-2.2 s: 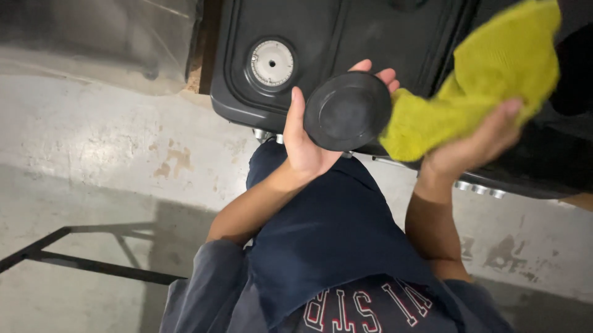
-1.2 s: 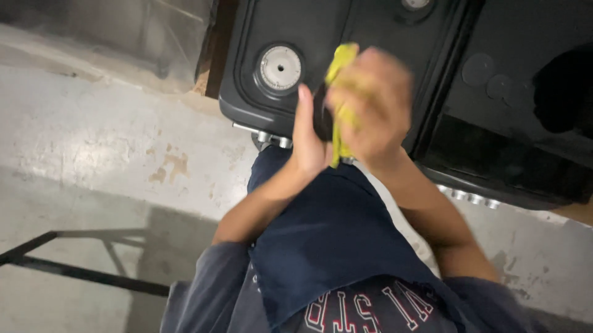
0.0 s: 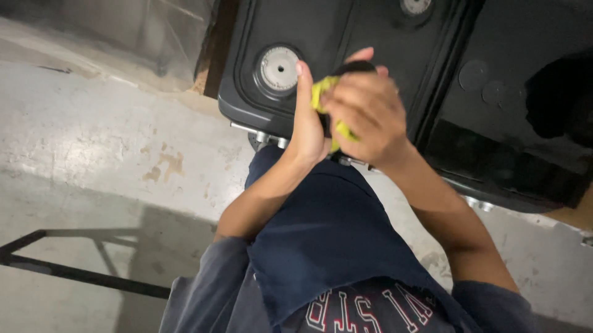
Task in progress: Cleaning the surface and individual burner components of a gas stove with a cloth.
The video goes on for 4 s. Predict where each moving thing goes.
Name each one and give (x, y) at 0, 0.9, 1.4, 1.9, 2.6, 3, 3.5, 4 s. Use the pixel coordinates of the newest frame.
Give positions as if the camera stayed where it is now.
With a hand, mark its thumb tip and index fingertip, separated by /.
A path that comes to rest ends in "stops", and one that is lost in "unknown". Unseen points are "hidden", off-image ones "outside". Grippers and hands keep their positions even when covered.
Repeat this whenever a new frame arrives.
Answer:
large round black burner cap: (350, 91) (351, 100) (322, 93) (310, 92) (311, 95) (318, 88) (328, 89) hidden
yellow cleaning cloth: (334, 109) (363, 128) (383, 75) (382, 132) (440, 123) (453, 107) (410, 111) (336, 77)
left hand: (298, 70)/(367, 60) (299, 68)/(371, 56) (300, 69)/(332, 53) (282, 61)/(316, 47) (262, 63)/(320, 41) (265, 59)/(334, 34) (268, 62)/(347, 35) (281, 77)/(333, 40)
right hand: (333, 108)/(326, 101) (331, 147)/(327, 134) (429, 54)/(418, 73) (400, 110)/(372, 103) (475, 138)/(457, 97) (489, 163)/(479, 109) (397, 142)/(396, 110) (318, 122)/(315, 91)

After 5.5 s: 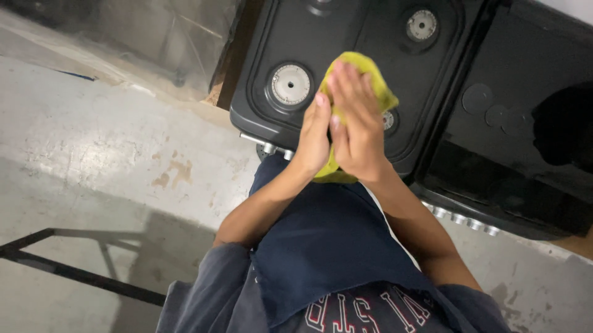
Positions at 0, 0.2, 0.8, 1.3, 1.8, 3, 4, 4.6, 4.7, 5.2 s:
large round black burner cap: hidden (340, 108) (346, 94) hidden hidden (339, 105) hidden (349, 100) (355, 98) (347, 117)
yellow cleaning cloth: (357, 97) (387, 98) (353, 129) (362, 86) (358, 96) (365, 116) (341, 102) (347, 121) (348, 112) (402, 118)
left hand: (313, 93)/(345, 66) (303, 88)/(339, 65) (322, 88)/(352, 61) (302, 85)/(347, 64) (303, 87)/(352, 61) (297, 87)/(342, 58) (296, 88)/(359, 85) (296, 95)/(344, 64) (296, 97)/(354, 73) (314, 100)/(351, 69)
right hand: (337, 117)/(331, 81) (406, 86)/(398, 62) (364, 130)/(359, 109) (337, 132)/(343, 99) (339, 134)/(340, 104) (366, 146)/(360, 125) (319, 145)/(319, 108) (327, 167)/(326, 137) (326, 158)/(324, 124) (430, 108)/(416, 92)

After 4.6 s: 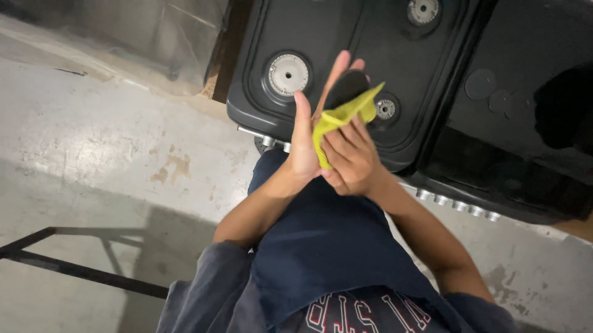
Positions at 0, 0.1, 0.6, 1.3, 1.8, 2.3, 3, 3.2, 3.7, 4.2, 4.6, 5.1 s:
large round black burner cap: (346, 96) (352, 94) (343, 115) (346, 119) (340, 116) (340, 110) (340, 108) (332, 111) (328, 104) (290, 126) (297, 121) (302, 77)
yellow cleaning cloth: (345, 117) (345, 107) (404, 112) (365, 117) (361, 111) (348, 118) (333, 132) (350, 125) (340, 128) (402, 48) (411, 55) (411, 55)
left hand: (289, 93)/(340, 57) (290, 95)/(351, 67) (307, 100)/(346, 64) (302, 108)/(356, 76) (302, 109)/(349, 73) (294, 103)/(338, 67) (280, 90)/(351, 69) (287, 96)/(341, 68) (286, 83)/(339, 62) (257, 105)/(288, 98) (274, 111)/(277, 103) (300, 108)/(285, 59)
right hand: (325, 165)/(323, 134) (324, 157)/(321, 121) (432, 101)/(418, 84) (357, 111)/(359, 98) (357, 114)/(352, 106) (333, 135)/(325, 122) (323, 128)/(319, 122) (348, 96)/(348, 89) (353, 96)/(346, 90) (391, 57)/(400, 46) (316, 122)/(315, 113) (319, 81)/(323, 70)

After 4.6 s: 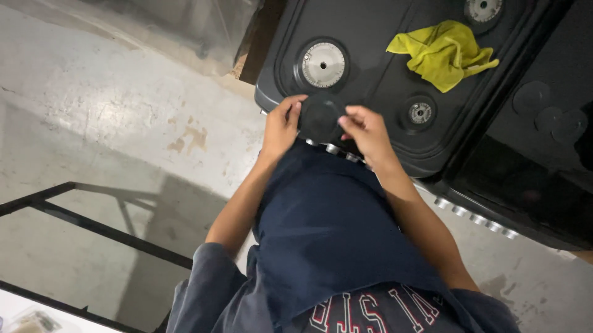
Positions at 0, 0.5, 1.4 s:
large round black burner cap: (322, 117) (333, 72) (336, 76)
left hand: (301, 105)/(305, 96) (327, 104)/(318, 52) (329, 100)/(354, 57)
right hand: (342, 120)/(342, 110) (350, 78)/(355, 66) (378, 99)/(378, 92)

